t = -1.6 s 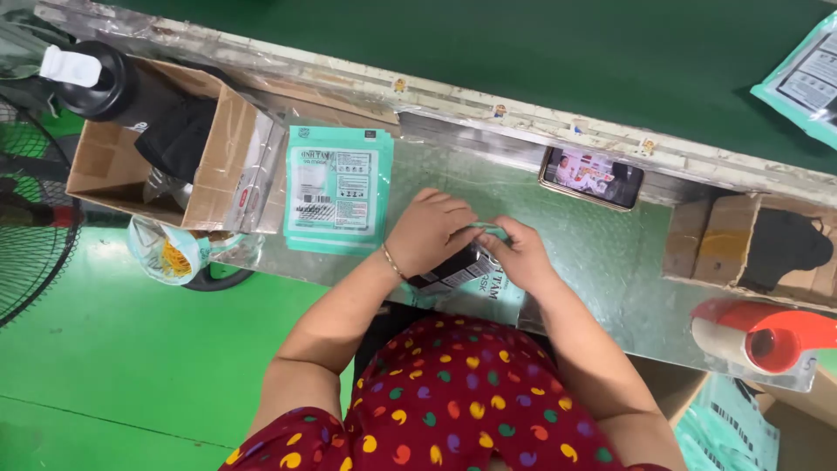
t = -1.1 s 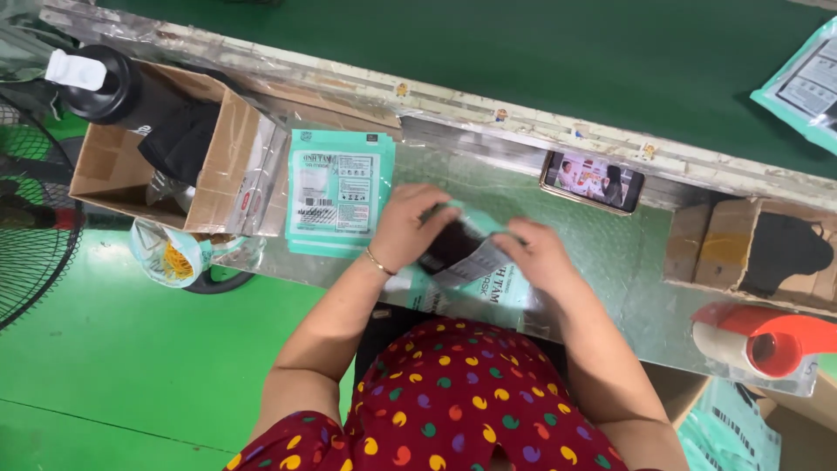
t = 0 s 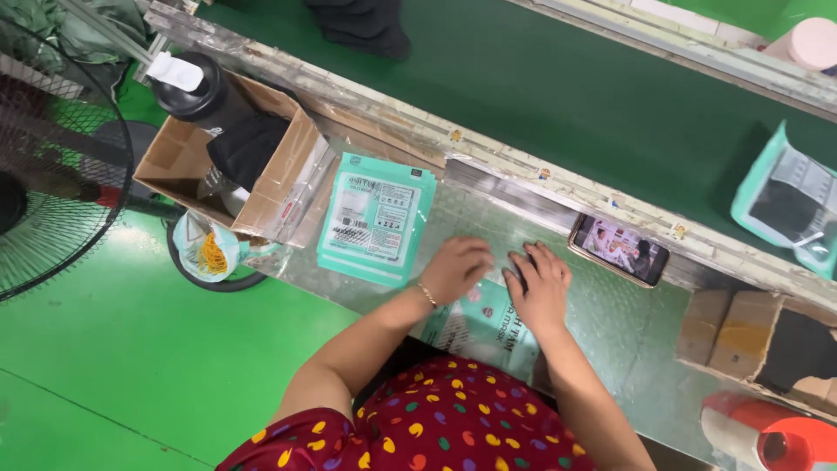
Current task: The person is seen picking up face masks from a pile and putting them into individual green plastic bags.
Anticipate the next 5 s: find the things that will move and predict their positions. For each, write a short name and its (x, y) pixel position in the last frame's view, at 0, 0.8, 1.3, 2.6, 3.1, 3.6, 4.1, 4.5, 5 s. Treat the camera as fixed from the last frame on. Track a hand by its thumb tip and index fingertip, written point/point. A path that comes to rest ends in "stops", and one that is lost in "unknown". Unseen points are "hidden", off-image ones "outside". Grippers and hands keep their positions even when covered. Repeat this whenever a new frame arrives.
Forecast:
green plastic mask bag: hidden hidden hidden (401, 246) (433, 243) (460, 315) (469, 317) (480, 301) (831, 220)
bunch of black face masks: (360, 22) (436, 48) (489, 266) (501, 280) (527, 260) (460, 305) (462, 317) (470, 303) (733, 190)
left hand: (483, 268)/(487, 256) (443, 89)/(449, 75) (462, 287)/(472, 241) (417, 215)/(416, 210) (470, 282)/(481, 277) (484, 264)/(483, 262) (489, 281)/(484, 272) (480, 265)/(471, 258) (449, 242)/(448, 229)
right hand: (507, 275)/(513, 256) (511, 272)/(517, 256) (495, 297)/(505, 263) (501, 294)/(507, 273) (492, 287)/(494, 269) (477, 310)/(477, 306) (494, 289)/(498, 274) (501, 294)/(509, 288) (560, 264)/(563, 254)

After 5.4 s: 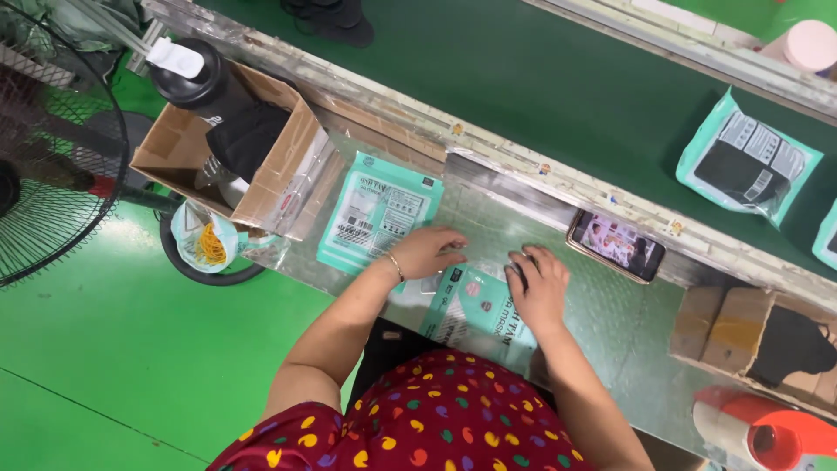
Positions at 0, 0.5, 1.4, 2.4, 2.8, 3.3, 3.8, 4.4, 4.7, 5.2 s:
green plastic mask bag: hidden hidden hidden hidden hidden (379, 229) (428, 215) (448, 247) (431, 268) (465, 278)
bunch of black face masks: (328, 18) (328, 18) (413, 31) (516, 269) (497, 291) (513, 284) (549, 260) (537, 269) (514, 265) (462, 286)
left hand: (462, 260)/(463, 244) (462, 258)/(463, 242) (445, 76)/(405, 1) (486, 303)/(498, 227) (470, 276)/(484, 234) (398, 190)/(390, 182) (459, 260)/(467, 255) (475, 278)/(489, 274) (473, 241)/(468, 235) (485, 240)/(475, 241)
right hand: (508, 272)/(513, 256) (508, 272)/(514, 257) (506, 272)/(511, 257) (504, 296)/(563, 241) (496, 295)/(507, 262) (507, 292)/(513, 269) (517, 275)/(525, 260) (500, 280)/(507, 263) (502, 284)/(504, 262) (489, 303)/(484, 277)

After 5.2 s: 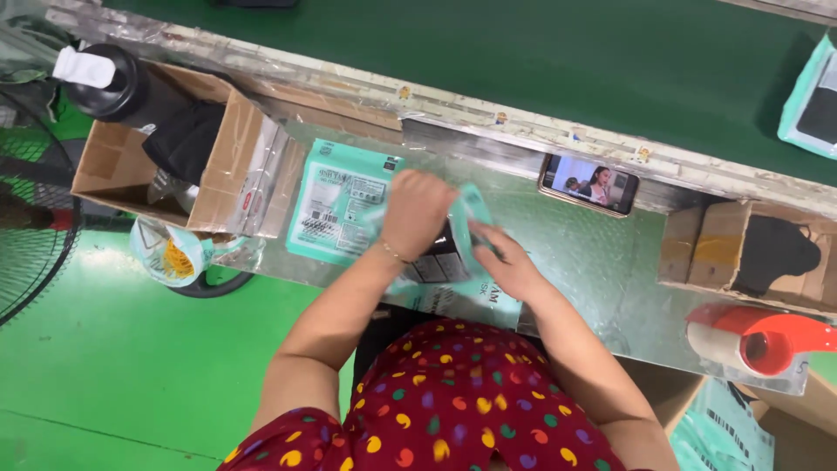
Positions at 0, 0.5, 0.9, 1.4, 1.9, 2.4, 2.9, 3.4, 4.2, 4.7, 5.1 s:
green plastic mask bag: (442, 242) (473, 256) (483, 259) (481, 255) (663, 114) (767, 147) stops
green plastic mask bag: hidden hidden hidden hidden hidden hidden hidden hidden (339, 202) (385, 190) (411, 222)
bunch of black face masks: (439, 251) (463, 264) (475, 263) (473, 255) (664, 108) (765, 162) stops
bunch of black face masks: hidden hidden hidden hidden hidden (355, 15) outside (485, 243) (495, 229) (492, 224) (509, 226)
left hand: (458, 199)/(448, 203) (463, 243)/(456, 233) (463, 243)/(459, 234) (448, 229)/(450, 222) (413, 204)/(414, 186) (413, 136)/(410, 112) (367, 45)/(364, 20) (465, 257)/(469, 199) (370, 173)/(365, 159) (415, 220)/(424, 208) (452, 253)/(464, 236)
right hand: (473, 263)/(464, 238) (475, 260)/(477, 241) (479, 253)/(483, 247) (498, 248)/(510, 249) (626, 187)/(616, 180) (488, 245)/(490, 229) (490, 243)/(493, 229) (487, 255)/(500, 216) (492, 255)/(490, 236) (484, 250)/(486, 224) (471, 251)/(472, 223)

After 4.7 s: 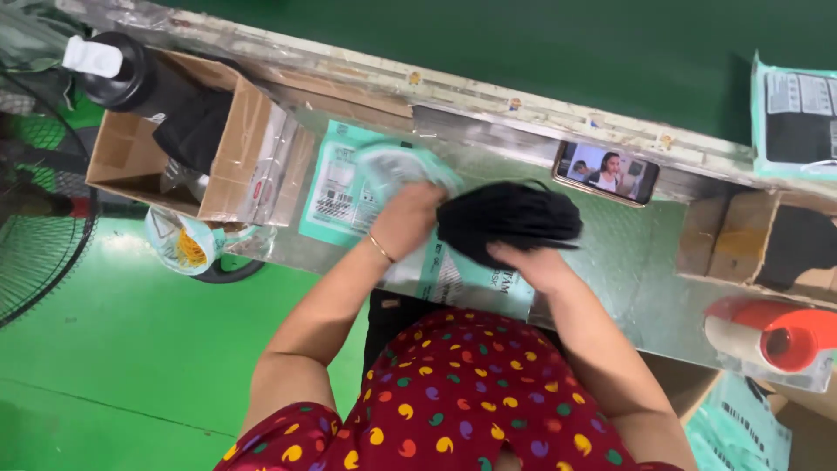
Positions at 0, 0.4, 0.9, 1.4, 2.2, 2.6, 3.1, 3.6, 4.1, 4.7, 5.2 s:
green plastic mask bag: (403, 181) (423, 209) (442, 258) (460, 268) (463, 263) (450, 250) (814, 101) stops
bunch of black face masks: (507, 220) (525, 221) (477, 242) (455, 272) (460, 270) (446, 255) (754, 89) (754, 89) hidden hidden hidden
bunch of black face masks: hidden hidden hidden hidden hidden hidden hidden hidden outside (419, 60) (473, 236)
left hand: (429, 215)/(438, 204) (466, 248)/(478, 231) (461, 211)/(459, 212) (473, 234)/(462, 228) (464, 239)/(454, 227) (444, 224)/(433, 215) (462, 222)/(460, 196) (483, 235)/(482, 221) (431, 82)/(388, 5) (417, 103)/(435, 74) (451, 267)/(461, 194)
right hand: (497, 247)/(500, 221) (484, 247)/(486, 220) (482, 267)/(476, 254) (482, 255)/(489, 236) (485, 260)/(496, 254) (496, 256)/(504, 251) (517, 221)/(517, 215) (486, 243)/(489, 235) (481, 242)/(484, 235) (487, 239)/(505, 213) (472, 278)/(505, 215)

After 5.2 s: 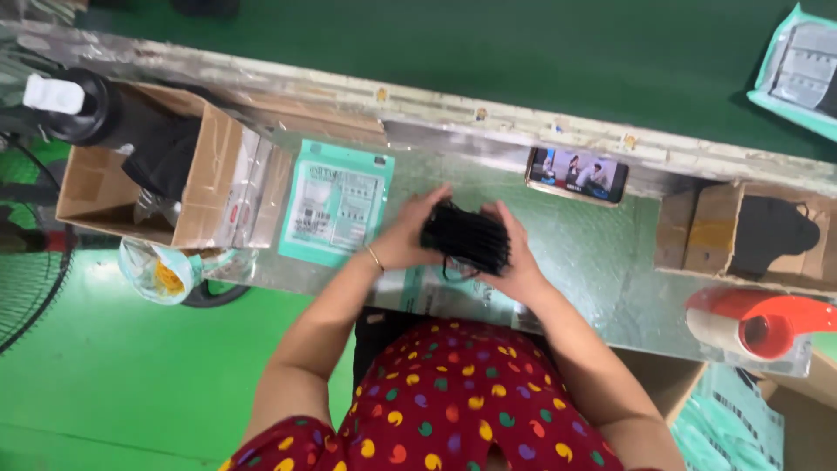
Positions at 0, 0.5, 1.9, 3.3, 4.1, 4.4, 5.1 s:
green plastic mask bag: hidden hidden (446, 247) (472, 277) (567, 133) (800, 74) (800, 74)
bunch of black face masks: (466, 237) (483, 258) (479, 220) (448, 279) (562, 135) (703, 52) hidden
stack of green plastic bags: (336, 204) (336, 204) (336, 204) (336, 204) (350, 185) (330, 186) (384, 192)
left hand: (447, 269)/(451, 193) (423, 227)/(442, 207) (429, 200)/(424, 198) (462, 254)/(463, 244) (374, 177)/(369, 162) (391, 196)/(375, 164) (373, 29)/outside
right hand: (469, 278)/(497, 212) (481, 260)/(483, 221) (483, 248)/(476, 238) (470, 257)/(470, 247) (563, 199)/(556, 199) (519, 206)/(517, 193) (481, 227)/(481, 219)

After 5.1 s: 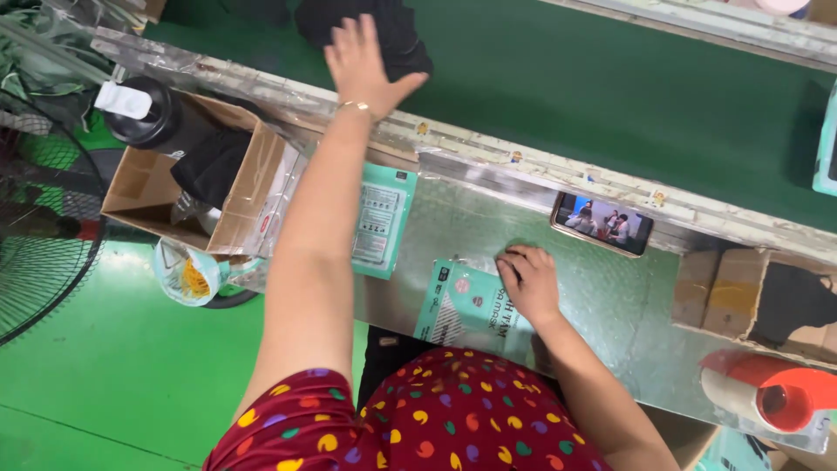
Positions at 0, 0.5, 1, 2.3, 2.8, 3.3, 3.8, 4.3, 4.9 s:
green plastic mask bag: hidden hidden hidden (435, 210) (439, 233) (456, 295) (455, 303) (474, 304) (515, 236)
bunch of black face masks: (370, 35) (466, 144) (500, 274) (531, 251) (538, 259) (506, 274) (461, 315) (470, 305) (509, 240)
stack of green plastic bags: (366, 218) (366, 218) (366, 218) (366, 218) (366, 218) (366, 218) (366, 218) (366, 218) (413, 226)
left hand: (418, 76)/(359, 13) (449, 191)/(474, 176) (480, 313)/(484, 233) (455, 257)/(468, 248) (469, 285)/(478, 279) (470, 244)/(465, 245) (493, 269)/(491, 271) (491, 287)/(488, 277) (455, 235)/(454, 214)
right hand: (501, 266)/(501, 259) (505, 262)/(525, 234) (489, 304)/(532, 240) (506, 269)/(517, 252) (509, 269)/(512, 254) (489, 298)/(484, 278) (481, 313)/(480, 307) (492, 290)/(494, 275) (574, 259)/(572, 257)

